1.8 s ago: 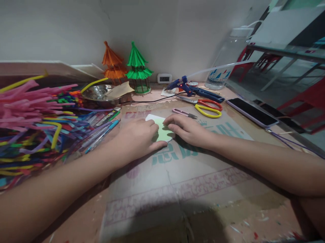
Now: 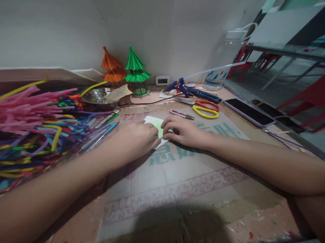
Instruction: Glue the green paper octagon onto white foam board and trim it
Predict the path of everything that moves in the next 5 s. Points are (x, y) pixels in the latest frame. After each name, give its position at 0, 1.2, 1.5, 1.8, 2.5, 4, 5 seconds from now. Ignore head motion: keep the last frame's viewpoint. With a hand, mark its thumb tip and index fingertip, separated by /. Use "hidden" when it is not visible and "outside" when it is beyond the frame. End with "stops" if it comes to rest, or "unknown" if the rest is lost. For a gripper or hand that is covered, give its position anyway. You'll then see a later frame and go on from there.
blue hot glue gun: (178, 86) (178, 86) (178, 86) (178, 85) (188, 79) (179, 129) (181, 127)
left hand: (158, 140)/(151, 138) (163, 139)/(156, 136) (161, 137)/(168, 129) (159, 137)/(170, 138) (157, 133)/(162, 132) stops
right hand: (163, 136)/(164, 137) (163, 134)/(164, 135) (179, 110)/(177, 111) (186, 92)/(186, 86) (179, 90)/(183, 91) (169, 143)/(170, 136) unknown

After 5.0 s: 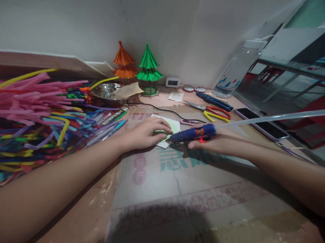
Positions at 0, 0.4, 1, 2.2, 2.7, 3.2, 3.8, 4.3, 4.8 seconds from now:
blue hot glue gun: (197, 132) (198, 132) (196, 135) (202, 127) (205, 124) (202, 127) (199, 130) stops

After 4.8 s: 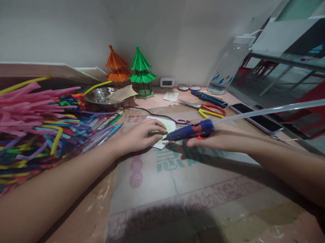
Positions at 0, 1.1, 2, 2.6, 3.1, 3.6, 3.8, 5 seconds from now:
blue hot glue gun: (193, 131) (191, 132) (196, 84) (181, 89) (185, 90) stops
left hand: (163, 136)/(167, 136) (163, 136)/(167, 135) (162, 135)/(167, 132) (163, 136)/(167, 134) (163, 137)/(167, 133) (157, 131)/(161, 129) (158, 133)/(161, 131) (162, 141)/(165, 143)
right hand: (183, 144)/(181, 134) (182, 145)/(183, 136) (191, 93)/(193, 93) (183, 94)/(185, 94) (184, 109)/(182, 110) (178, 129)/(167, 128) (177, 134)/(163, 133) (173, 140)/(167, 141)

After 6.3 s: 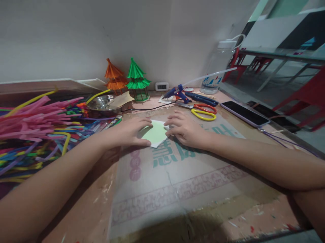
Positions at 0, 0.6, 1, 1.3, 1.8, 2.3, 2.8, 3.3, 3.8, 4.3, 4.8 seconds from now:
white foam board piece: (155, 133) (155, 134) (154, 134) (154, 134) (154, 134) (154, 133) (155, 133) (160, 137) (157, 136) (161, 136) (159, 131)
green paper octagon: (154, 134) (154, 134) (153, 134) (153, 134) (153, 134) (154, 133) (154, 133) (161, 138) (157, 137) (159, 136) (159, 134)
left hand: (150, 144)/(153, 127) (148, 148)/(153, 125) (147, 148)/(153, 124) (148, 148)/(153, 124) (148, 148)/(153, 125) (148, 148)/(152, 125) (148, 148)/(153, 125) (151, 150)/(160, 129) (151, 130)/(154, 123) (162, 145)/(157, 122) (159, 129)/(158, 104)
right hand: (170, 133)/(166, 136) (172, 123)/(172, 125) (168, 136)/(163, 139) (168, 140)/(164, 140) (166, 142)/(161, 142) (172, 134)/(165, 136) (176, 134)/(169, 137) (176, 126)/(164, 119) (175, 127)/(167, 125) (171, 123)/(166, 122) (170, 130)/(167, 135)

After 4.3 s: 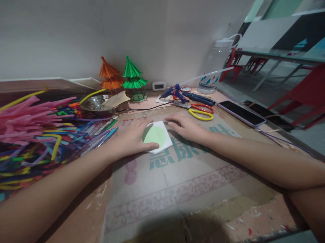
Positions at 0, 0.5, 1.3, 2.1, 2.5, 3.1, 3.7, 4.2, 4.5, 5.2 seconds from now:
white foam board piece: (157, 137) (156, 132) (160, 126) (160, 124) (160, 125) (156, 130) (136, 141) (152, 127) (156, 131) (154, 132)
green paper octagon: (155, 137) (155, 136) (157, 131) (158, 129) (158, 129) (154, 132) (133, 141) (150, 129) (155, 133) (155, 134)
left hand: (158, 146)/(154, 123) (155, 130)/(154, 104) (158, 126)/(153, 113) (154, 120)/(154, 116) (155, 124)/(155, 121) (152, 125)/(149, 111) (128, 132)/(132, 122) (146, 143)/(146, 122) (156, 143)/(152, 131) (156, 144)/(147, 142)
right hand: (168, 123)/(163, 122) (167, 131)/(164, 136) (167, 128)/(163, 121) (168, 126)/(163, 119) (169, 122)/(163, 123) (165, 125)/(165, 125) (169, 122)/(168, 120) (165, 133)/(161, 123) (164, 141)/(159, 128) (163, 143)/(157, 132)

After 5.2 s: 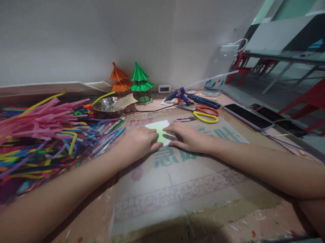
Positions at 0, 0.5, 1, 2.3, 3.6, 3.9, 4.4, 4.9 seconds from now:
blue hot glue gun: (179, 95) (179, 95) (179, 95) (179, 95) (179, 95) (179, 95) (179, 95) (189, 89)
left hand: (161, 144)/(153, 143) (165, 147)/(154, 141) (165, 145)/(156, 139) (161, 141)/(152, 142) (159, 142)/(158, 137) (158, 138)/(155, 138) stops
right hand: (168, 144)/(162, 133) (168, 144)/(162, 133) (167, 144)/(162, 133) (168, 144)/(162, 133) (168, 145)/(164, 143) (178, 115)/(183, 119) (180, 101)/(182, 97) (179, 99)/(181, 100)

